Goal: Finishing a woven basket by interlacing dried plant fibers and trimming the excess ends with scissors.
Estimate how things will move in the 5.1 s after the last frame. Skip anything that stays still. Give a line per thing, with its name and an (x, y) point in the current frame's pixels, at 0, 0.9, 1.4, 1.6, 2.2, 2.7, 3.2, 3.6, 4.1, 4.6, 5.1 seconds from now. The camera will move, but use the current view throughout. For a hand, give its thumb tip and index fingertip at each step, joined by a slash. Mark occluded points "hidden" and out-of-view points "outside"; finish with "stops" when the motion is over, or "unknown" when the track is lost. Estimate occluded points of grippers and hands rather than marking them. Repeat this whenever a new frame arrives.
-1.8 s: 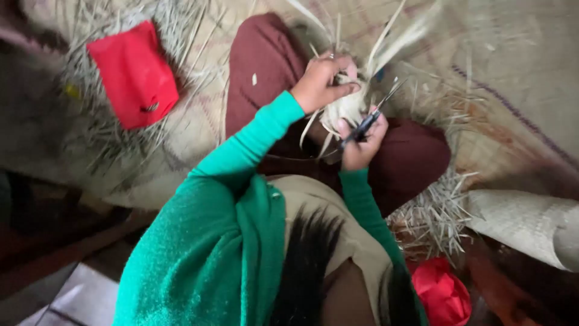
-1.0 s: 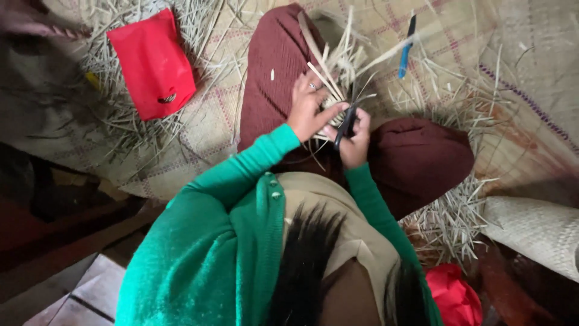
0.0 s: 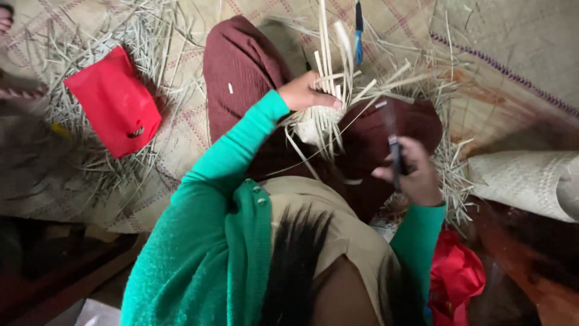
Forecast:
small unfinished woven basket: (318, 122) (328, 125) (329, 124) (329, 123) (327, 125) (321, 127) (326, 117) (332, 119) (330, 120) (323, 121) (319, 131)
black-handled scissors: (394, 145) (359, 127) (359, 124) (357, 124) (357, 125) (395, 107) (400, 105) (382, 98) (387, 93) (379, 95) (375, 108)
left hand: (338, 108)/(334, 101) (345, 112)/(346, 101) (346, 108)/(346, 103) (346, 107)/(346, 102) (345, 109)/(343, 104) (342, 118)/(337, 105) (332, 112)/(338, 92) (340, 90)/(341, 74) (341, 110)/(334, 71) (332, 113)/(316, 79) (333, 121)/(330, 103)
right hand: (375, 174)/(399, 138) (352, 152)/(365, 127) (348, 146)/(362, 121) (344, 147)/(356, 122) (346, 147)/(358, 123) (372, 125)/(389, 104) (361, 126)/(397, 99) (351, 117)/(372, 101) (350, 116)/(373, 86) (340, 111)/(368, 84) (338, 122)/(361, 105)

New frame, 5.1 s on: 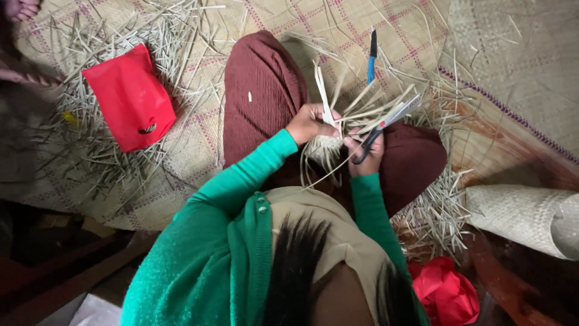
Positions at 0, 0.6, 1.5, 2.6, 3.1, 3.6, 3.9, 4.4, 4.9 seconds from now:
small unfinished woven basket: (326, 145) (351, 149) (357, 143) (358, 143) (359, 141) (357, 142) (357, 145) stops
black-handled scissors: (380, 128) (466, 177) (385, 157) (371, 157) (370, 157) (372, 155) stops
left hand: (340, 137)/(338, 120) (359, 142)/(363, 135) (378, 132)/(374, 128) (375, 133)/(373, 128) (377, 128)/(374, 124) (376, 132)/(372, 127) (375, 134)/(374, 130) (373, 132)/(373, 133) (368, 135)/(371, 139)
right hand: (344, 138)/(367, 124) (437, 186)/(468, 152) (371, 183)/(383, 159) (352, 172)/(366, 154) (351, 171)/(366, 155) (353, 171)/(366, 155) (355, 169)/(369, 152) stops

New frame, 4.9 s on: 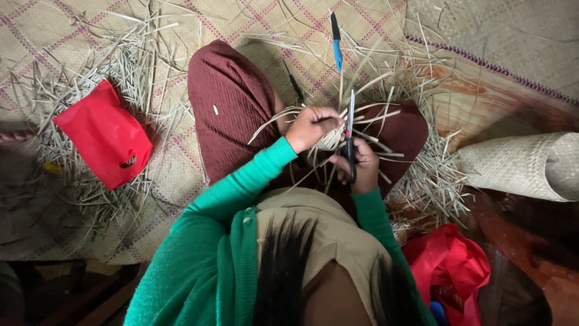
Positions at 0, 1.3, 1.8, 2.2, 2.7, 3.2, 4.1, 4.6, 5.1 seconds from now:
small unfinished woven basket: (329, 139) (312, 136) (306, 132) (305, 131) (306, 130) (305, 129) (322, 132) (316, 136) (311, 130)
black-handled scissors: (349, 139) (347, 151) (332, 146) (334, 145) (331, 142) (330, 140) (347, 119) (342, 119) (402, 128)
left hand: (338, 123)/(342, 126) (319, 132)/(310, 107) (320, 114)/(314, 118) (320, 115)/(316, 109) (324, 114)/(319, 107) (322, 112)/(319, 105) (327, 102)/(323, 88) (308, 139)/(312, 125) (318, 107)/(319, 98)
right hand: (332, 157)/(344, 141) (339, 173)/(350, 149) (318, 169)/(329, 146) (319, 165)/(335, 148) (313, 158)/(327, 142) (313, 156)/(325, 143) (326, 147)/(347, 121) (326, 138)/(347, 122) (377, 138)/(402, 128)

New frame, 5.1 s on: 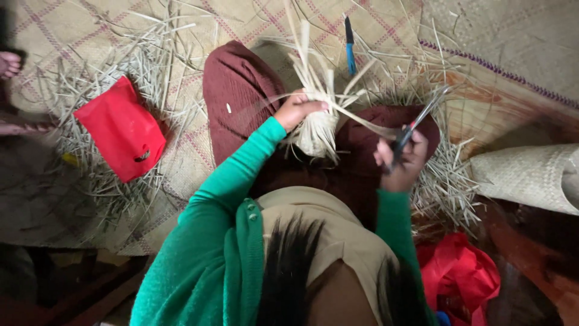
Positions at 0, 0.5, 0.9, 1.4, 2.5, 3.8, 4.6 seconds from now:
small unfinished woven basket: (318, 129) (312, 144) (309, 154) (307, 150) (315, 147) (313, 146) (319, 144)
black-handled scissors: (410, 129) (379, 118) (476, 51) (377, 131) (348, 145) (356, 146) (354, 140)
left hand: (326, 107)/(326, 98) (332, 126)/(332, 116) (330, 139)/(334, 130) (333, 134)/(329, 123) (339, 113)/(340, 116) (331, 119)/(339, 107) (347, 125)/(345, 119)
right hand: (384, 139)/(409, 130) (353, 122)/(385, 100) (451, 55)/(476, 40) (359, 160)/(367, 137) (337, 169)/(343, 151) (339, 168)/(349, 151) (336, 160)/(349, 144)

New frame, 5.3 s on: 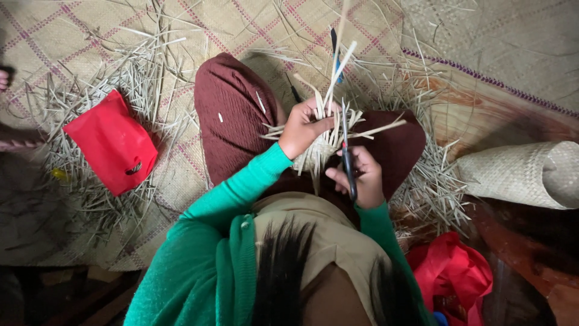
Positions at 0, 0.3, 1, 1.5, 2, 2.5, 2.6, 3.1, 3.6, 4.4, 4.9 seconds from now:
small unfinished woven basket: (317, 148) (318, 147) (320, 151) (323, 127) (326, 149) (335, 154) (336, 154) (338, 154) (340, 153) (334, 152) (333, 155)
black-handled scissors: (346, 149) (349, 143) (355, 141) (350, 154) (346, 152) (358, 149) (358, 150) (357, 154) (359, 152) stops
left hand: (340, 120)/(339, 112) (336, 107)/(339, 115) (346, 120)/(348, 130) (333, 102)/(330, 99) (339, 124)/(340, 121) (347, 127)/(353, 129) (345, 126)/(349, 131) (350, 127)/(351, 135) (353, 129)/(353, 135) (350, 124)/(351, 123) (351, 128)/(353, 127)
right hand: (329, 173)/(340, 154) (334, 162)/(344, 147) (337, 159)/(349, 148) (330, 173)/(344, 153) (331, 168)/(341, 157) (343, 167)/(354, 155) (342, 167)/(355, 155) stops

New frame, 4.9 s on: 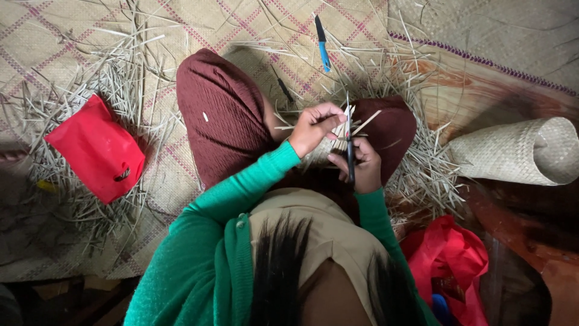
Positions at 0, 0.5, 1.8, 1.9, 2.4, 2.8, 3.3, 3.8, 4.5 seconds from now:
small unfinished woven basket: (326, 148) (329, 140) (329, 143) (324, 147) (322, 146) (317, 146) (317, 137) (313, 143) (317, 147)
black-handled scissors: (349, 140) (359, 141) (377, 136) (388, 136) (371, 125) (359, 117) (352, 115) (339, 117) (340, 139)
left hand: (343, 119)/(345, 117) (343, 120)/(342, 113) (343, 132)/(340, 110) (340, 139)/(337, 112) (349, 126)/(342, 116) (335, 133)/(335, 116) (315, 106)/(299, 85) (325, 124)/(326, 121) (327, 118)/(330, 124)
right hand: (332, 157)/(345, 147) (337, 158)/(355, 145) (355, 148)/(365, 142) (367, 145)/(376, 139) (343, 140)/(360, 130) (337, 143)/(351, 124) (331, 135)/(346, 118) (322, 135)/(335, 120) (325, 157)/(337, 138)

